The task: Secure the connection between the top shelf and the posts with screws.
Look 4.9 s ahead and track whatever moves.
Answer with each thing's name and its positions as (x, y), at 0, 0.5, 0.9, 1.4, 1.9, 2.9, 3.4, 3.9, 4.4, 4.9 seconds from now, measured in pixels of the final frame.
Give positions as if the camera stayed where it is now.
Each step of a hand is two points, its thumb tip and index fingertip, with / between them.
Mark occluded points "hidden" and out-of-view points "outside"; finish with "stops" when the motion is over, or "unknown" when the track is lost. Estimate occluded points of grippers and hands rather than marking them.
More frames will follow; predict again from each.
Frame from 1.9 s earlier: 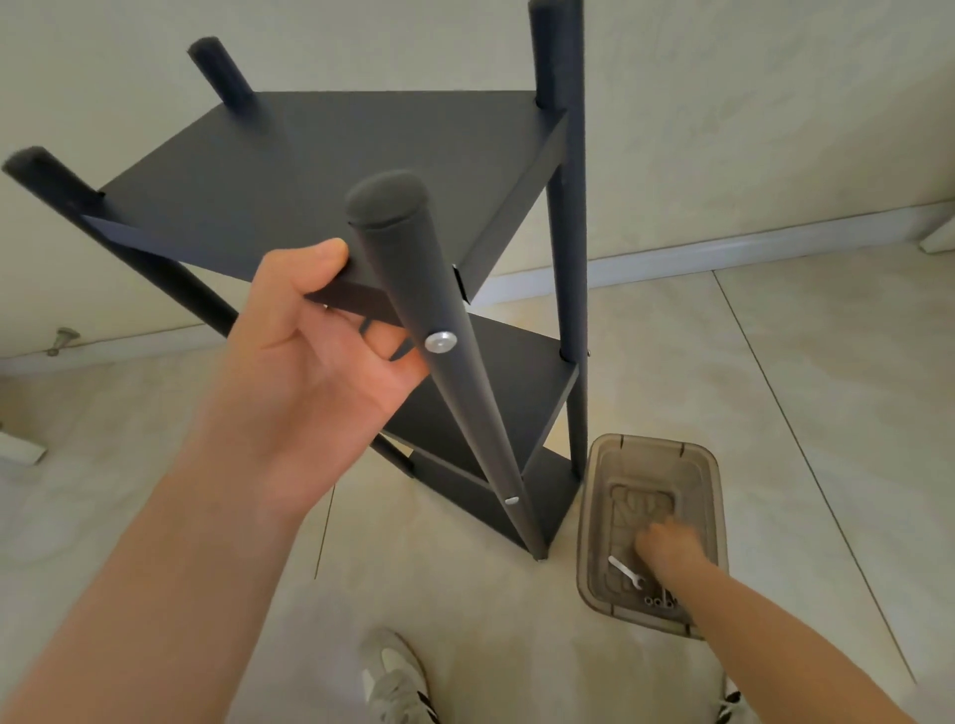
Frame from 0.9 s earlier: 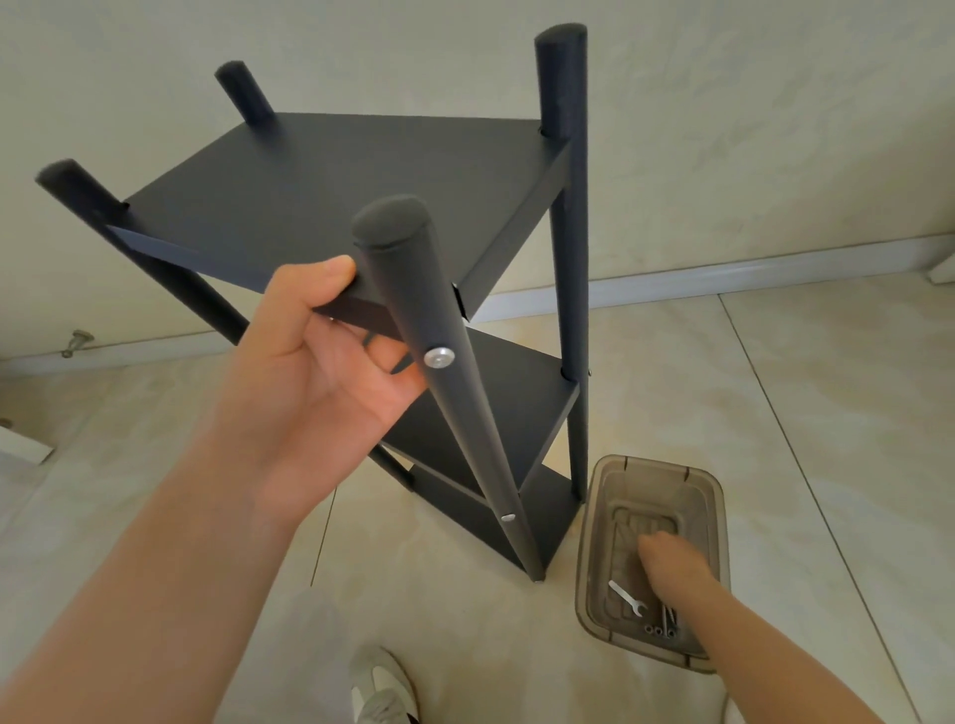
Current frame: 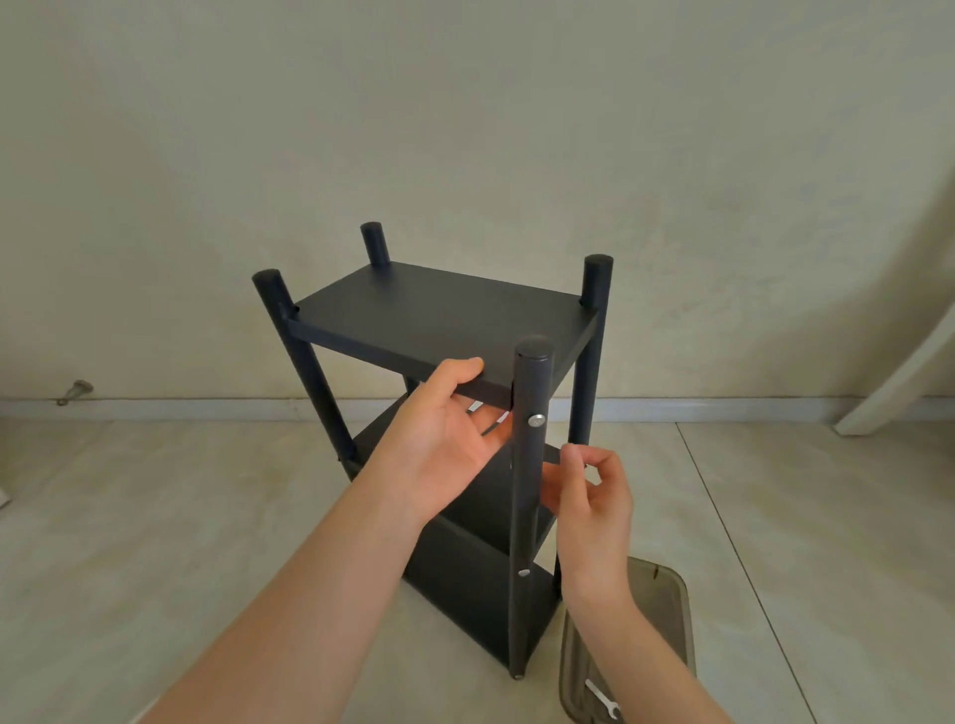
black three-tier shelf rack: (470, 485) (458, 491) (426, 448) (340, 398) (268, 424) (335, 501) (332, 509) (327, 509) (336, 499) (334, 499)
left hand: (487, 364)/(499, 353) (479, 359)/(496, 353) (423, 313)/(440, 312) (286, 266)/(309, 264) (136, 318)/(175, 310) (213, 571)/(240, 575) (208, 610)/(257, 607) (140, 615)/(152, 601) (222, 540)/(201, 531) (218, 534)/(199, 507)
right hand: (566, 447)/(560, 452) (546, 434)/(523, 437) (497, 378)/(476, 393) (394, 295)/(384, 309) (266, 302)/(263, 307) (260, 492)/(263, 494) (260, 529)/(265, 530) (272, 557)/(264, 543) (271, 541)/(261, 544) (216, 509)/(212, 511)

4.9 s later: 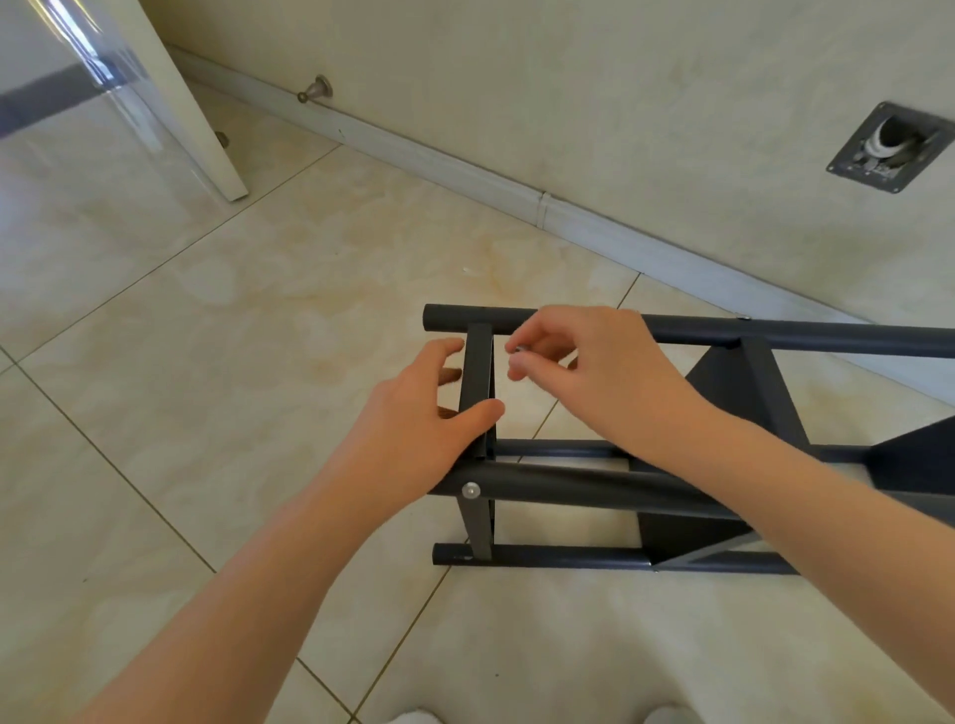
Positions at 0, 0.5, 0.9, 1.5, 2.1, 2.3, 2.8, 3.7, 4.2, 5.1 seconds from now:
black three-tier shelf rack: (724, 440) (729, 447) (724, 447) (712, 461) (700, 463) (694, 464) (707, 466) (734, 461) (727, 452) (714, 453)
small metal nut: (518, 351) (535, 438) hidden hidden hidden hidden hidden (509, 463) hidden hidden
left hand: (501, 393)/(473, 327) (484, 548)/(505, 389) (483, 533)/(498, 390) (479, 525)/(480, 402) (486, 537)/(480, 418) (491, 536)/(485, 410) (488, 539)/(492, 437) stops
right hand: (511, 353)/(504, 351) (510, 446)/(524, 445) (473, 432)/(468, 439) (514, 349)/(511, 363) (476, 307)/(470, 323) (471, 306)/(465, 321) (464, 312)/(462, 322) (509, 458)/(501, 460) (471, 495)/(470, 503) (474, 504)/(460, 513)

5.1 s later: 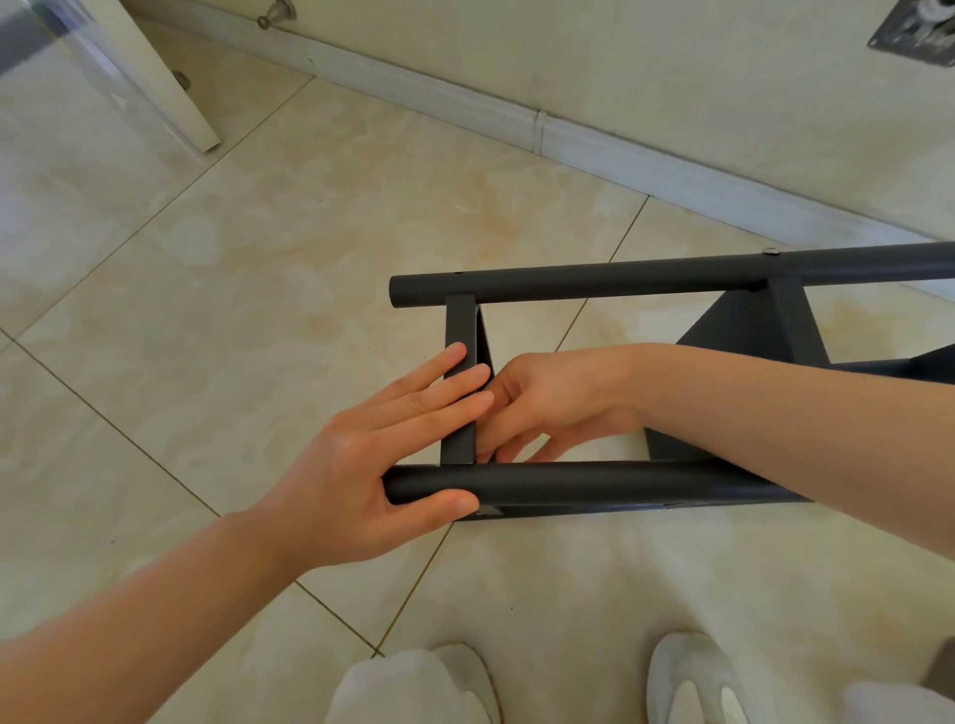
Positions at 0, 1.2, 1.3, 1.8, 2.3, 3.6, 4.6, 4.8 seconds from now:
left hand: (479, 482)/(477, 382) (493, 473)/(475, 385) stops
right hand: (470, 451)/(458, 460) (468, 469)/(475, 473) (470, 465)/(468, 469) (475, 460)/(487, 461) (474, 457)/(476, 463) (471, 461)/(471, 467) (471, 458)/(475, 463) (475, 460)/(478, 461)

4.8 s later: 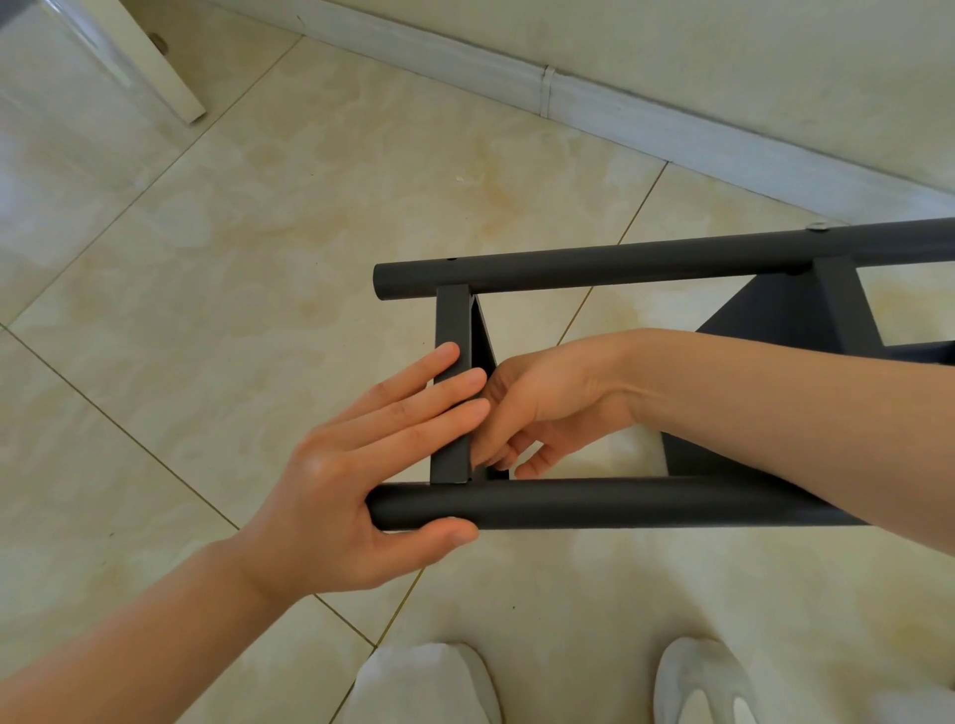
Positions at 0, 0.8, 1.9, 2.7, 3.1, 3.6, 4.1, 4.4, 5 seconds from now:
black three-tier shelf rack: (754, 388) (754, 387) (819, 422) (936, 284) hidden hidden hidden hidden hidden
left hand: (487, 493)/(470, 389) (484, 498)/(476, 387) (446, 401)/(427, 354) unknown
right hand: (468, 471)/(470, 474) (465, 466)/(457, 472) (709, 450)/(651, 414) outside unknown

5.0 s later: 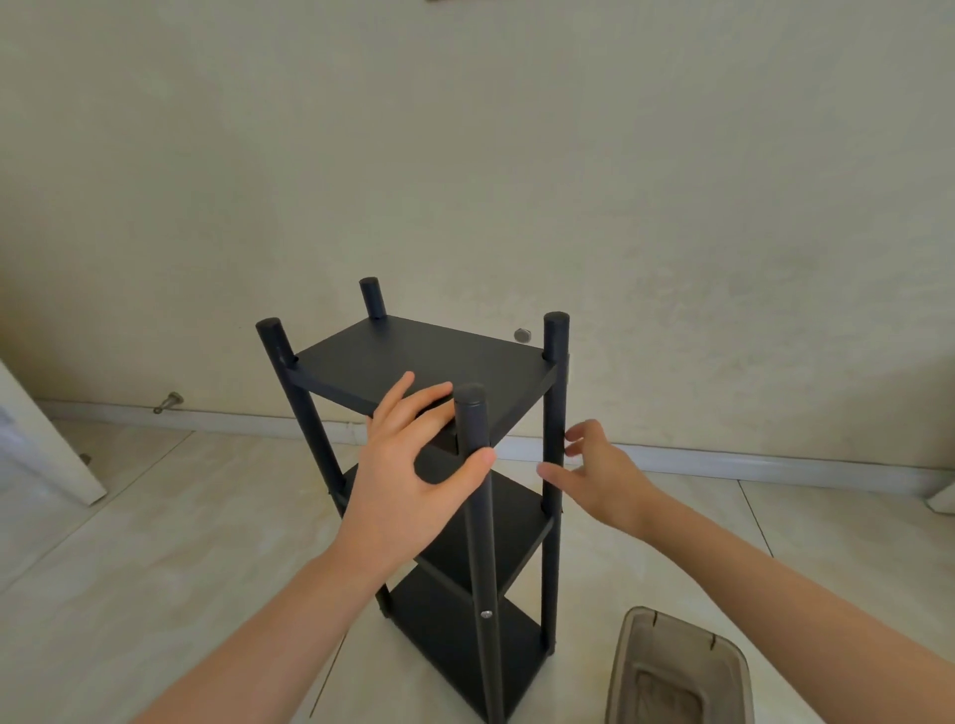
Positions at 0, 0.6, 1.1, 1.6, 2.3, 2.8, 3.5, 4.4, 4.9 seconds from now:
black three-tier shelf rack: (455, 515) (453, 510) (479, 519) (483, 516) (481, 520) (467, 517) (495, 502) (515, 509) (518, 512)
left hand: (493, 445)/(471, 403) (416, 381)/(388, 378) (439, 385)/(437, 385) (430, 375)/(430, 391) (426, 385)/(422, 407) (367, 369)/(380, 390) (373, 345)/(429, 369) (527, 426)/(532, 432) (535, 427)/(539, 409)
right hand: (536, 463)/(562, 434) (541, 426)/(547, 397) (560, 468)/(574, 450) (558, 467)/(573, 453) (552, 471)/(567, 456) (528, 498)/(543, 441) (540, 502)/(556, 434) (580, 416)/(562, 429) (563, 391)/(541, 412)

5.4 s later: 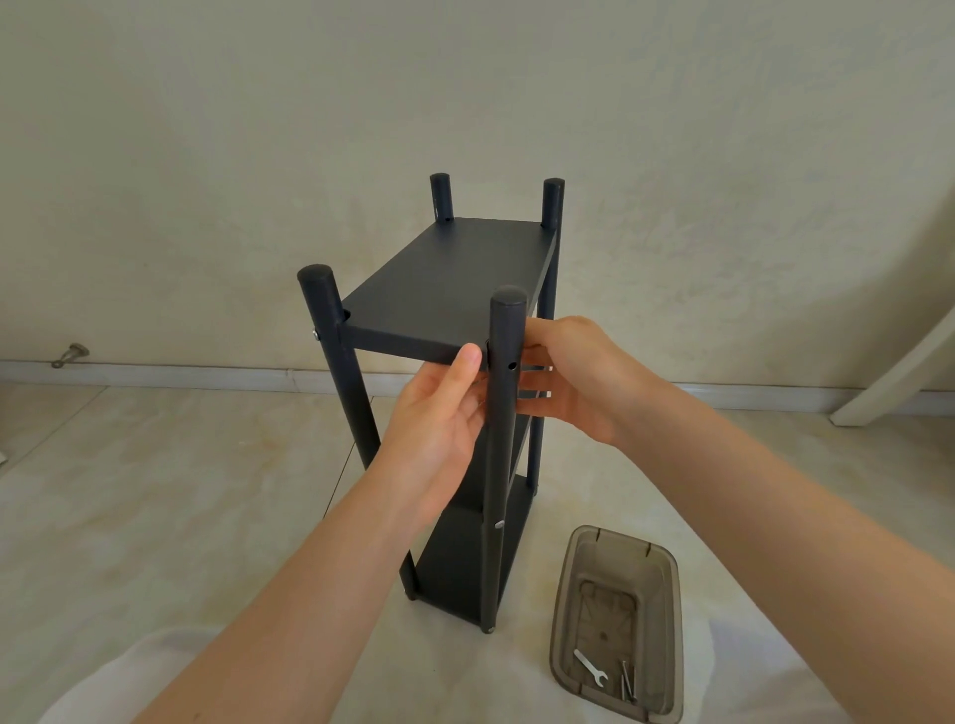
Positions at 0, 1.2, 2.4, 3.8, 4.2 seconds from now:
black three-tier shelf rack: (463, 443) (476, 431) (494, 420) (458, 470) (459, 479)
translucent plastic bin: (616, 624) (618, 616) (577, 647) stops
long silver screw: hidden hidden hidden (546, 514) (560, 411)
left hand: (476, 352)/(493, 340) (480, 351)/(494, 344) (487, 360)/(503, 345) (482, 381)/(501, 372) (496, 393)/(505, 389)
right hand: (509, 322)/(482, 344) (549, 630)/(567, 653) (577, 707)/(574, 694) (548, 497)/(545, 508) (572, 417)/(564, 408)

